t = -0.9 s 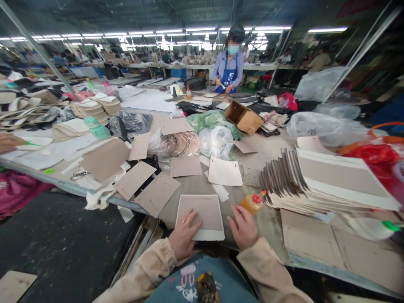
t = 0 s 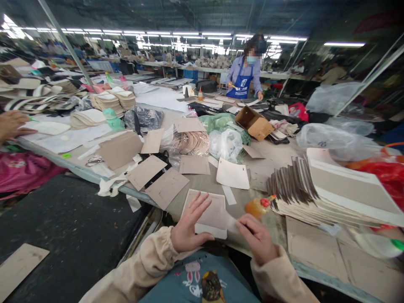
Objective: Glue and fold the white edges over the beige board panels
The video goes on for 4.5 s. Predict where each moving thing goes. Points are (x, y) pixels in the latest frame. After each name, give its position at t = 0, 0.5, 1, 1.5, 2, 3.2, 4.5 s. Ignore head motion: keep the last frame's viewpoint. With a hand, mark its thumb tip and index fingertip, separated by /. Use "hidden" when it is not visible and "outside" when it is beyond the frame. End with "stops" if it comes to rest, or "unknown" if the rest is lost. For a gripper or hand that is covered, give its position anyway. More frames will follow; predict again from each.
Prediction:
thin white strip: (228, 221) (209, 232) (206, 199) stops
left hand: (214, 237)/(211, 201) (211, 235)/(205, 235) (194, 196)/(193, 192) (196, 195)/(194, 185) (198, 220)/(198, 207) (199, 219)/(196, 208) (200, 217)/(196, 206)
right hand: (239, 223)/(237, 229) (225, 224)/(225, 224) (217, 199)/(218, 194) (219, 197)/(220, 191) (203, 211)/(203, 196) (205, 211)/(210, 196) (220, 207)/(224, 197)

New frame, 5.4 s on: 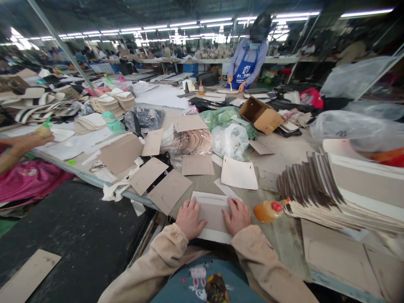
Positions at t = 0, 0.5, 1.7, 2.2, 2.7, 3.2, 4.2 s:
beige board panel with white edges: (211, 217) (211, 217) (211, 217) (208, 217) (208, 216) (213, 227) (217, 235)
thin white strip: (212, 200) (212, 200) (212, 200) (211, 200) (206, 197) (212, 206) (216, 214)
left hand: (206, 222)/(200, 209) (206, 221)/(200, 209) (201, 217)/(198, 210) (193, 200)/(191, 198) (188, 201)/(188, 203) (189, 212)/(191, 211) (195, 210)/(197, 208)
right hand: (226, 209)/(229, 199) (226, 209)/(229, 198) (225, 208)/(228, 198) (225, 208)/(227, 199) (237, 205)/(246, 191) (236, 206)/(231, 206) (243, 212)/(238, 215)

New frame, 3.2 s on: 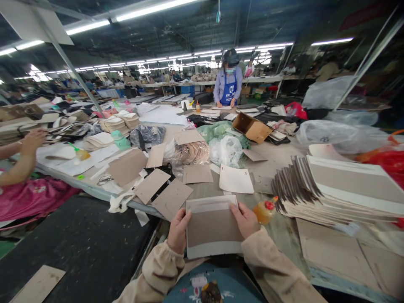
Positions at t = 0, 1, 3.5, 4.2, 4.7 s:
beige board panel with white edges: (213, 226) (217, 233) hidden hidden (359, 184)
right hand: (232, 205)/(229, 207) (239, 209)/(235, 214) unknown

